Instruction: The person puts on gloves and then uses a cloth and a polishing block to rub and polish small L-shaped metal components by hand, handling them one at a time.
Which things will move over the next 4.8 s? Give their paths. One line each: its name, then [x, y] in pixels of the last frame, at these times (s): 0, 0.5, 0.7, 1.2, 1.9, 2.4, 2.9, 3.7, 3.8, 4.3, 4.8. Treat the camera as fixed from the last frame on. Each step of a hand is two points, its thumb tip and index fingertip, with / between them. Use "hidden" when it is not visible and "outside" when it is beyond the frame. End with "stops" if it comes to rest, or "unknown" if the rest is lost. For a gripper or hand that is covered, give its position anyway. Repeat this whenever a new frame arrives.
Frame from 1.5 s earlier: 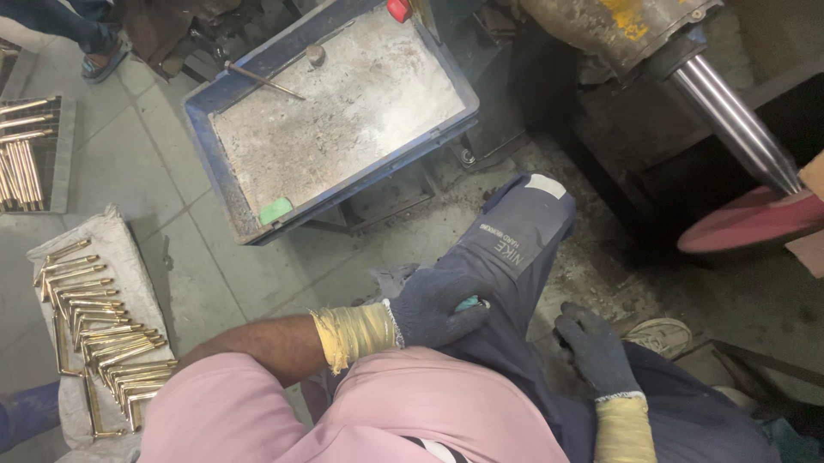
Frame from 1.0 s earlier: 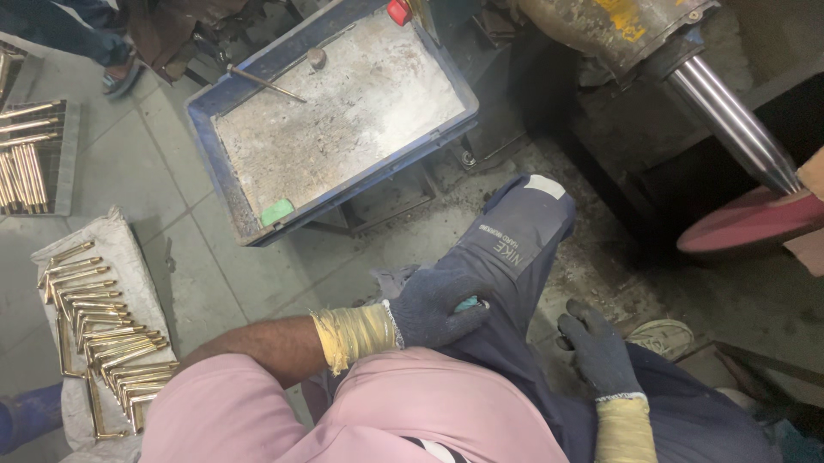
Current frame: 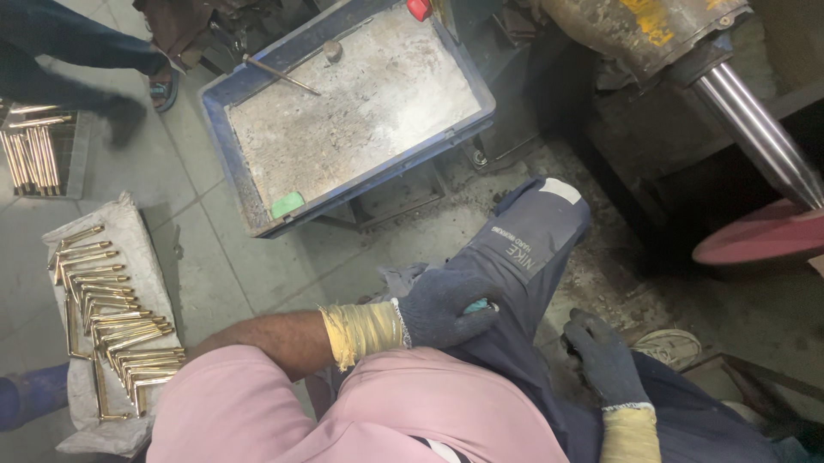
small round whitish piece: hidden [586, 375] [584, 374] [578, 370] [578, 368] [575, 368] [577, 367] [570, 367] [571, 368] [575, 367] [580, 371]

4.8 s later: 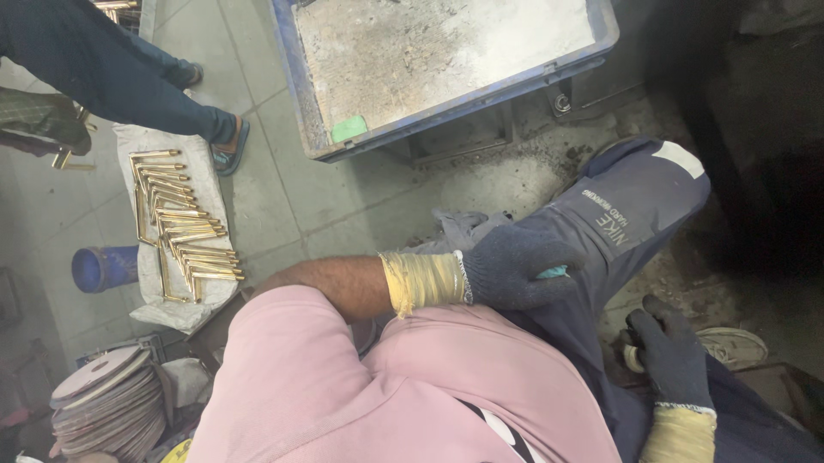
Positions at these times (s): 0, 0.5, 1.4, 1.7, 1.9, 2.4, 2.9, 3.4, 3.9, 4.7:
right hand: [630, 334]/[638, 327] [631, 336]/[635, 320] [637, 318]/[638, 308] [630, 322]/[628, 323] [627, 330]/[630, 322] [631, 319]/[636, 309] [631, 330]/[632, 317] [636, 322]/[632, 322] [631, 326]/[634, 319] [632, 320]/[627, 315]

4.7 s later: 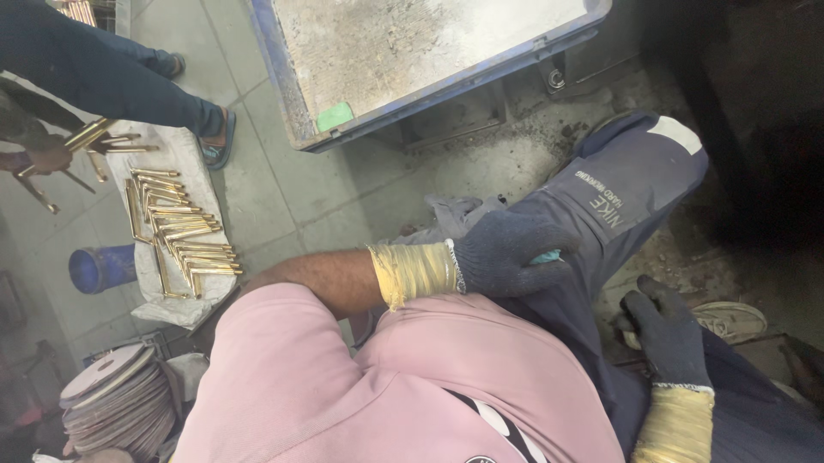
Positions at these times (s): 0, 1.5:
right hand: [632, 302]/[627, 297] [631, 325]/[629, 303]

